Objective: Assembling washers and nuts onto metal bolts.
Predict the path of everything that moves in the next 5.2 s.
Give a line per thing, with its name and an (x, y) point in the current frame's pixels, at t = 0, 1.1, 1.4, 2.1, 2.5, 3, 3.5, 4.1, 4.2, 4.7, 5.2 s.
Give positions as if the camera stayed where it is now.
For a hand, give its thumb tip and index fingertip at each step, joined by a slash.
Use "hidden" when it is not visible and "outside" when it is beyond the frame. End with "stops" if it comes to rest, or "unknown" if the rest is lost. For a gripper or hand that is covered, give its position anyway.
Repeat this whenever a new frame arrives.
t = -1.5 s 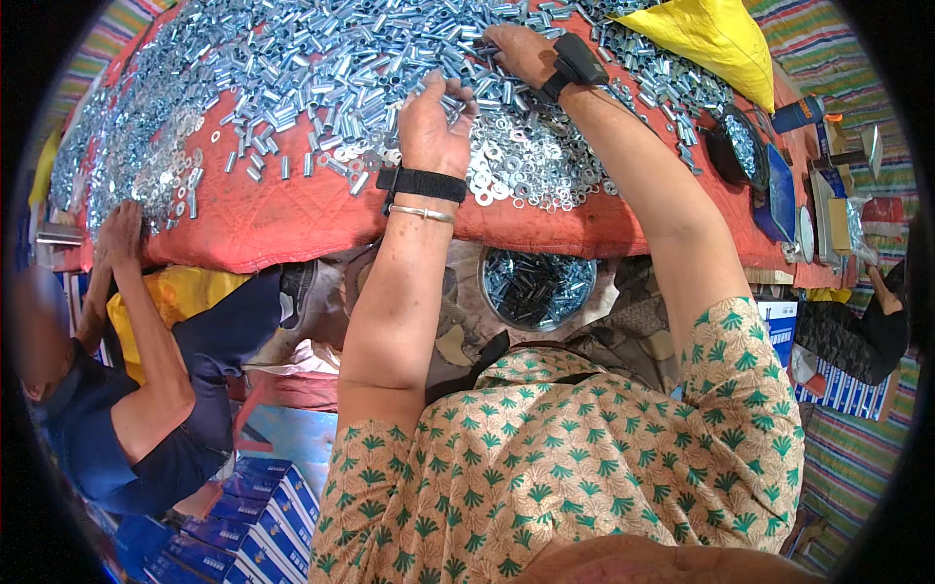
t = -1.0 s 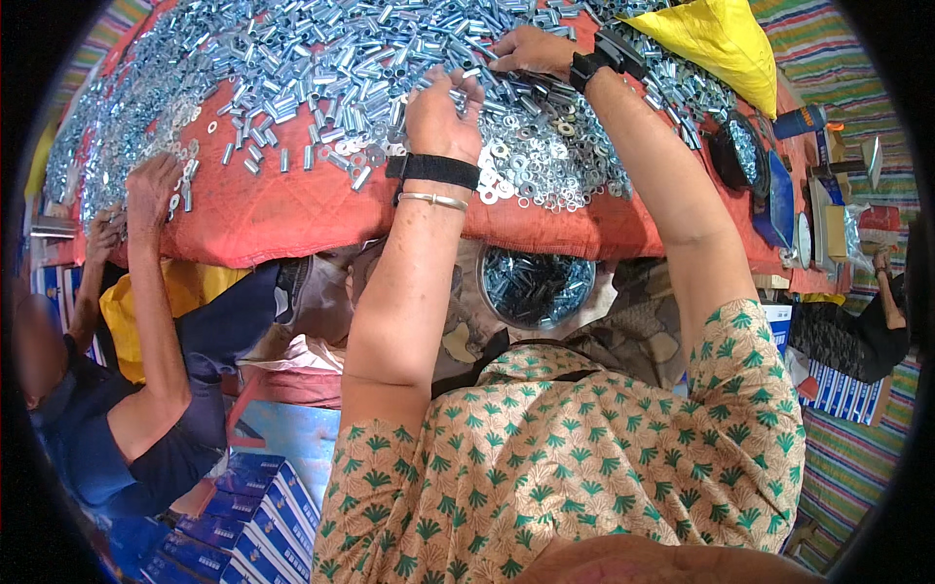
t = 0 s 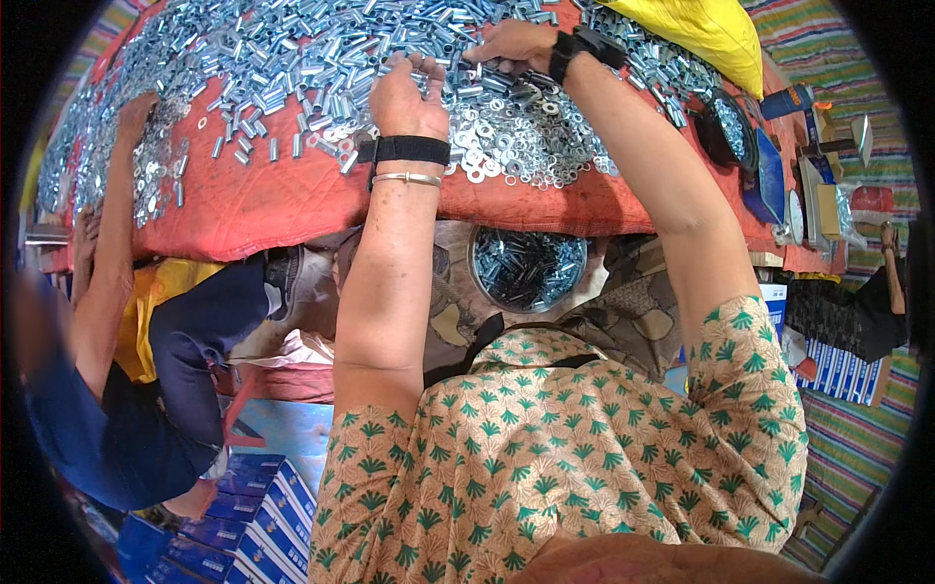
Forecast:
bunch of silver bolts: (421, 83) (436, 81) (427, 78) (410, 81) (415, 79) (445, 76) (430, 88) (379, 81) (385, 83) (412, 93) (481, 119)
left hand: (398, 57)/(405, 55) (417, 52)/(423, 54) (405, 56)/(413, 49) (395, 53)/(404, 58) (393, 56)/(397, 58) (432, 49)/(445, 48) (408, 62)/(421, 65) (344, 52)/(354, 65) (341, 50)/(355, 62) (404, 56)/(410, 60) (498, 83)/(499, 84)
right hand: (461, 57)/(484, 61) (447, 31)/(457, 39) (487, 73)/(487, 64) (471, 50)/(466, 47) (473, 53)/(475, 49) (449, 32)/(447, 24) (479, 66)/(491, 53) (400, 78)/(392, 63) (372, 99)/(345, 71) (479, 89)/(476, 70) (545, 88)/(541, 73)

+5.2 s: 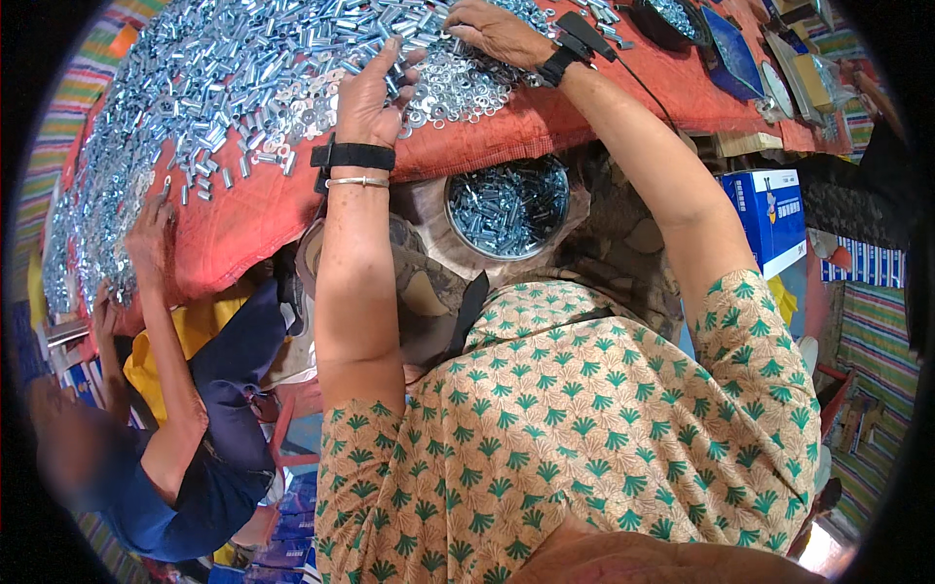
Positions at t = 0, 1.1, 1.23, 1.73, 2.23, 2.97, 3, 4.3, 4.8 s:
bunch of silver bolts: (394, 82) (425, 142) (441, 136) (431, 127) (444, 129) (450, 151) (448, 150) (455, 140) (469, 144)
silver bolt with sleeve: hidden (448, 117) (465, 111) (457, 100) (484, 105) (484, 130) (481, 129) (488, 116) (503, 125)
left hand: (395, 44)/(402, 44) (459, 133)/(457, 139) (474, 127)/(468, 133) (462, 114)/(459, 122) (478, 125)/(469, 123) (489, 145)/(486, 150) (484, 143)/(481, 149) (487, 130)/(487, 133) (501, 138)/(501, 139)
right hand: (452, 31)/(446, 20) (488, 68)/(485, 61) (485, 61)/(481, 53) (449, 46)/(449, 31) (502, 90)/(490, 77) (497, 102)/(485, 89) (495, 92)/(485, 80) (511, 84)/(505, 75) (516, 109)/(511, 99)

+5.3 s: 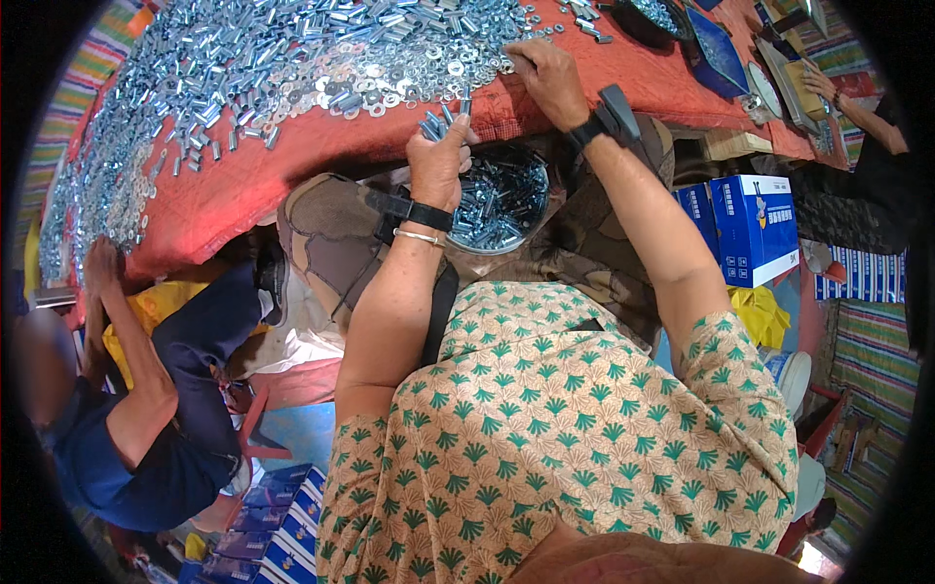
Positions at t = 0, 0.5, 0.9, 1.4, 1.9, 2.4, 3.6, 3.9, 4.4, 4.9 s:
bunch of silver bolts: (437, 126) (437, 124) (440, 122) (456, 122) (464, 127) (464, 131) (460, 140) (434, 132) (451, 140) (438, 129)
silver bolt with sleeve: (465, 108) (465, 107) (468, 106) (489, 101) (499, 113) (498, 123) (493, 130) (463, 110) (493, 132) hidden
small silver nut: hidden hidden hidden (499, 78) (504, 99) (503, 114) (472, 99) (463, 94) (500, 120) hidden
left hand: (465, 118)/(465, 125) (466, 115)/(467, 128) (469, 113)/(468, 125) (484, 119)/(483, 125) (494, 130)/(491, 131) (496, 137)/(492, 135) (492, 140)/(489, 140) (464, 125)/(462, 132) (480, 142)/(478, 139) (469, 132)/(466, 123)
right hand: (513, 58)/(508, 48) (492, 53)/(492, 41) (504, 47)/(499, 40) (506, 82)/(502, 74) (507, 101)/(500, 94) (494, 107)/(508, 103) (501, 111)/(495, 97) (520, 118)/(531, 72) (512, 70)/(510, 50) (437, 21)/(443, 14)

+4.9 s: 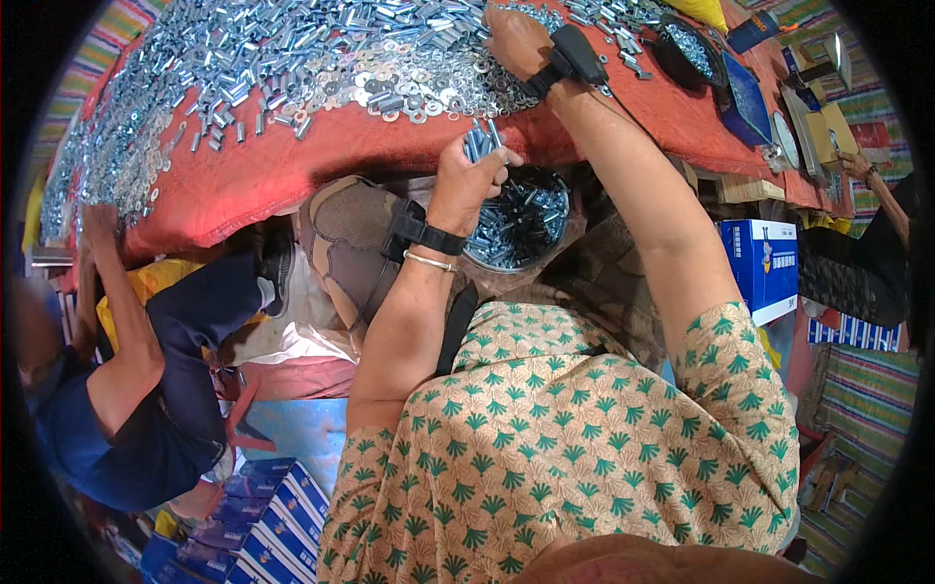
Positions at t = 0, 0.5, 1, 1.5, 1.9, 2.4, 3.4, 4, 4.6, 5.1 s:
bunch of silver bolts: (476, 143) (465, 135) (475, 142) (461, 138) (451, 136) (459, 133) (473, 138) (471, 137) (476, 136) (488, 142)
silver bolt with sleeve: (494, 136) (494, 124) (516, 139) (511, 138) (484, 119) (493, 120) (506, 127) (502, 127) (509, 123) (523, 135)
small silver nut: hidden hidden hidden hidden hidden hidden hidden hidden (525, 85) (531, 120)
left hand: (508, 151)/(505, 141) (499, 134)/(496, 131) (512, 149)/(512, 144) (498, 138)/(500, 137) (485, 130)/(492, 132) (495, 134)/(503, 132) (507, 141)/(510, 135) (501, 135)/(506, 134) (510, 136)/(516, 136) (519, 148)/(520, 143)
right hand: (484, 30)/(491, 24) (509, 64)/(504, 53) (529, 132)/(524, 124) (512, 144)/(509, 139) (505, 85)/(507, 74) (516, 86)/(511, 79) (522, 116)/(520, 104) (559, 71)/(556, 62) (527, 92)/(527, 86) (534, 128)/(530, 117)

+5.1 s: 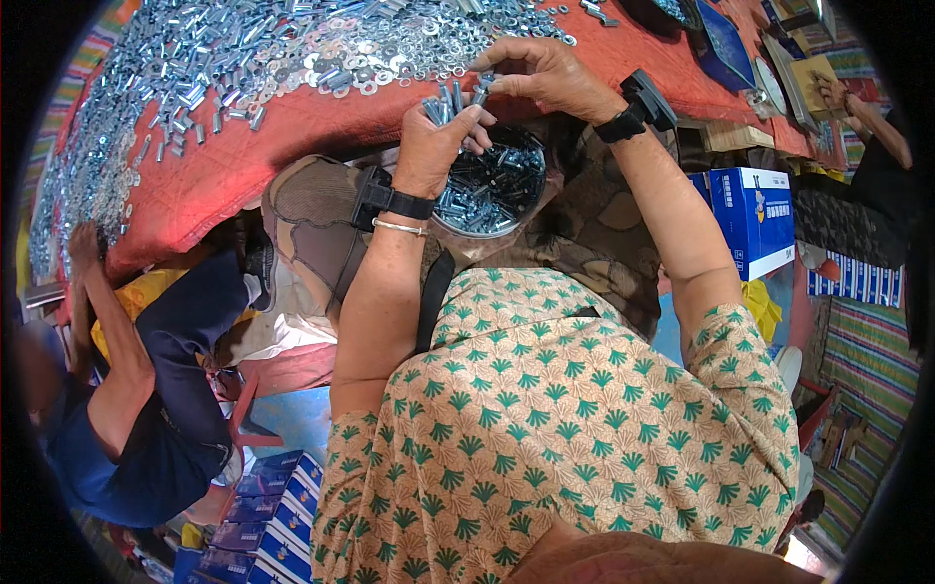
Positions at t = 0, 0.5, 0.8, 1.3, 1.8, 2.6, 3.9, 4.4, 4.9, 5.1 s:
bunch of silver bolts: (444, 105) (450, 111) (454, 110) (457, 112) (457, 113) (419, 107) (450, 114) (455, 126) (415, 111) (424, 107)
silver bolt with sleeve: (479, 93) (483, 103) (489, 105) (493, 107) (493, 108) (452, 89) (484, 101) (489, 119) hidden hidden
small silver nut: (486, 77) hidden hidden hidden hidden (453, 77) (489, 90) (497, 109) hidden hidden
left hand: (477, 107)/(479, 102) (484, 113)/(484, 102) (488, 116)/(488, 104) (489, 118)/(490, 105) (490, 118)/(490, 106) (454, 102)/(459, 98) (480, 115)/(480, 108) (490, 129)/(493, 121) (451, 101)/(453, 98) (460, 109)/(466, 109)
right hand: (490, 85)/(484, 74) (486, 90)/(497, 86) (491, 90)/(500, 85) (498, 97)/(498, 90) (492, 94)/(498, 91) (513, 87)/(523, 52) unknown

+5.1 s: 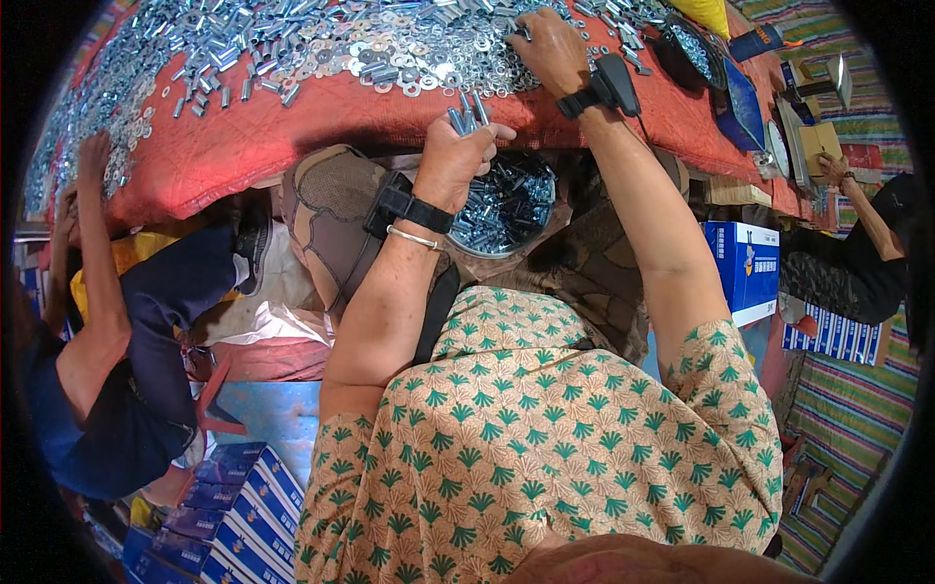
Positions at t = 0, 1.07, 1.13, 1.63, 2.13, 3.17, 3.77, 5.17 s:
bunch of silver bolts: (462, 118) (457, 115) (457, 113) (474, 125) (454, 120) (367, 135) (393, 124) (424, 121)
silver bolt with sleeve: (481, 111) (495, 97) (495, 96) (514, 115) (488, 105) (378, 97) (408, 88) (448, 94)
small silver washer: hidden hidden hidden hidden (500, 89) (371, 84) hidden hidden
left hand: (497, 128)/(501, 129) (493, 113)/(491, 116) (494, 113)/(491, 115) (498, 127)/(497, 123) (491, 122)/(493, 126) (387, 112)/(395, 115) (419, 104)/(422, 106) (451, 108)/(456, 115)
right hand: (513, 38)/(526, 27) (522, 57)/(527, 45) (527, 68)/(530, 55) (533, 111)/(533, 95) (510, 97)/(505, 91) (415, 95)/(409, 88) (438, 76)/(433, 64) (470, 64)/(469, 58)

